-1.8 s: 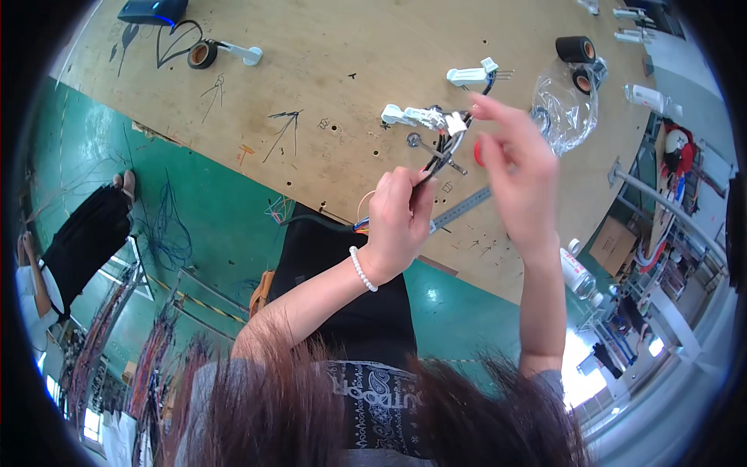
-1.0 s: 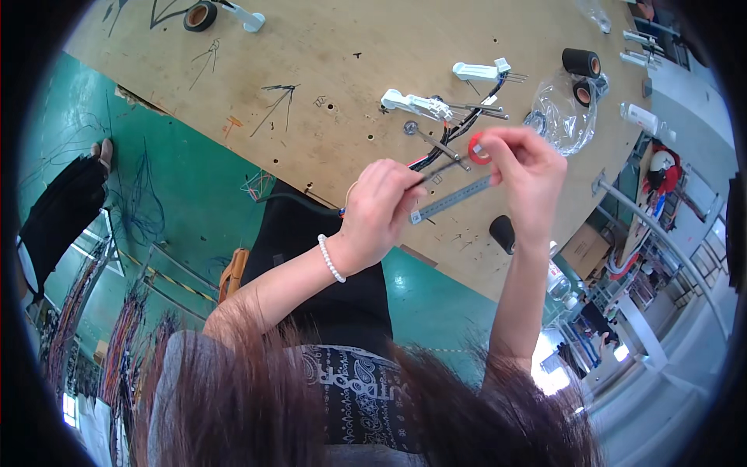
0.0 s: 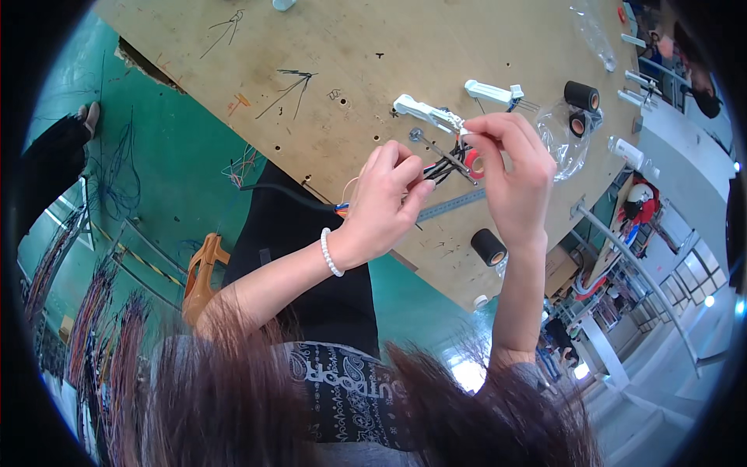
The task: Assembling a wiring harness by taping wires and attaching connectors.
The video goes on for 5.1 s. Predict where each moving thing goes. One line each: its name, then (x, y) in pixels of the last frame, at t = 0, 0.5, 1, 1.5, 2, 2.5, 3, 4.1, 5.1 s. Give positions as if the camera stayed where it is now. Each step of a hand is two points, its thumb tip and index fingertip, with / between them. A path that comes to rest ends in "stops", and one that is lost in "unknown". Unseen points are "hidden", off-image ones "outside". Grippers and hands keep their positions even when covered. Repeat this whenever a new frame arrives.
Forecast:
wiring harness with white connectors: (430, 174) (431, 171) (430, 171) (402, 180) (376, 176) (382, 165) (401, 154) (392, 163) (399, 164)
left hand: (427, 188)/(413, 187) (429, 185)/(413, 184) (432, 181)/(414, 182) (403, 204)/(392, 179) (350, 200)/(345, 195) (331, 172)/(335, 159) (383, 181)/(383, 171) (401, 155)/(402, 144) (446, 121)/(452, 103)
right hand: (484, 134)/(483, 124) (469, 124)/(465, 112) (469, 117)/(464, 104) (491, 156)/(489, 144) (398, 156)/(362, 155) (363, 182)/(333, 189) (347, 194)/(326, 200) (383, 169)/(355, 171) (369, 175)/(344, 186)

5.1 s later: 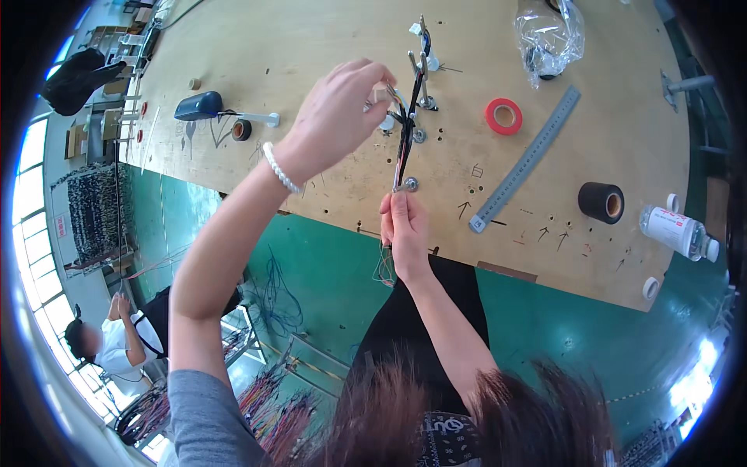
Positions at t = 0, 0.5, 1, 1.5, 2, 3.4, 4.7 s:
wiring harness with white connectors: (400, 166) (408, 166) (419, 171) (426, 224) (430, 147) (418, 151) (420, 127)
narrow black tape roll: (240, 130) (240, 130) (240, 130) (238, 128) (458, 169) (387, 133) (374, 135)
left hand: (382, 103)/(378, 89) (408, 129)/(430, 141) (432, 133)/(439, 136) (463, 150)/(463, 148) (428, 150)/(423, 144) (407, 141)/(434, 167) (430, 166)/(430, 167)
right hand: (400, 195)/(384, 215) (401, 221)/(385, 239) (357, 127)/(348, 104) (250, 153)/(250, 135) (467, 178)/(471, 171) (453, 148)/(457, 134) (404, 147)/(398, 123)

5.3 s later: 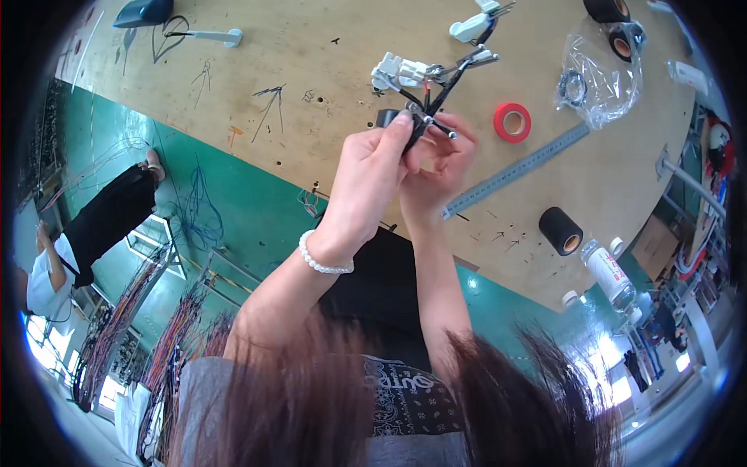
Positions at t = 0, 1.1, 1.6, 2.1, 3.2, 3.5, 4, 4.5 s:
wiring harness with white connectors: (411, 140) (418, 135) (398, 156) (398, 160) (396, 177) (398, 179) stops
narrow black tape roll: (391, 120) (395, 114) (384, 126) (428, 179) (385, 144) (417, 187) (391, 158) (380, 163)
left hand: (403, 116)/(416, 162) (410, 116)/(407, 170) (394, 170)/(383, 177) (381, 176)/(380, 193) (384, 193)/(376, 204) (385, 196)/(380, 207) (387, 198)/(387, 215) (389, 204)/(383, 214)
right hand: (403, 134)/(432, 119) (435, 140)/(417, 121) (408, 141)/(410, 133) (420, 181)/(415, 163) (397, 142)/(403, 128) (428, 191)/(412, 177) (411, 158)/(398, 139) (405, 170)/(412, 152)

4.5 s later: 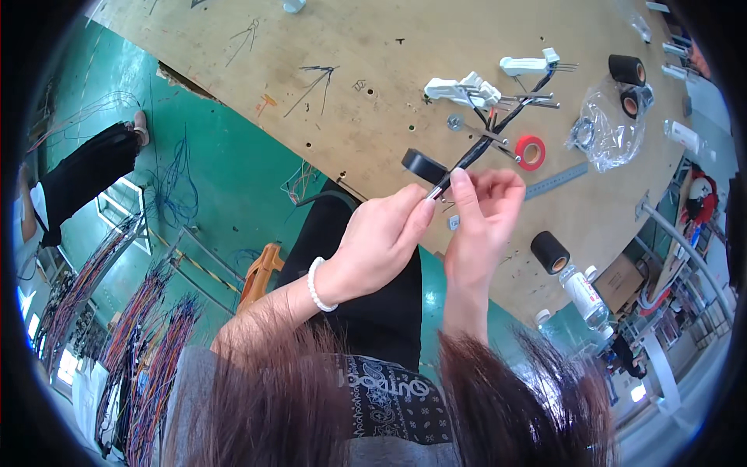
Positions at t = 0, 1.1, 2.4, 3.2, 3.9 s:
wiring harness with white connectors: (440, 187) (439, 168) (433, 175) (403, 176) (388, 211)
narrow black tape roll: (425, 167) (406, 174) (410, 160) (410, 169) (410, 177)
left hand: (426, 207)/(414, 216) (422, 198)/(427, 191) (409, 167)/(397, 210) (423, 181)/(400, 198) (328, 262)/(335, 246)
right hand: (445, 178)/(451, 163) (436, 208)/(445, 183) (428, 198)/(446, 174) (427, 146)/(441, 137) (396, 222)/(368, 225)

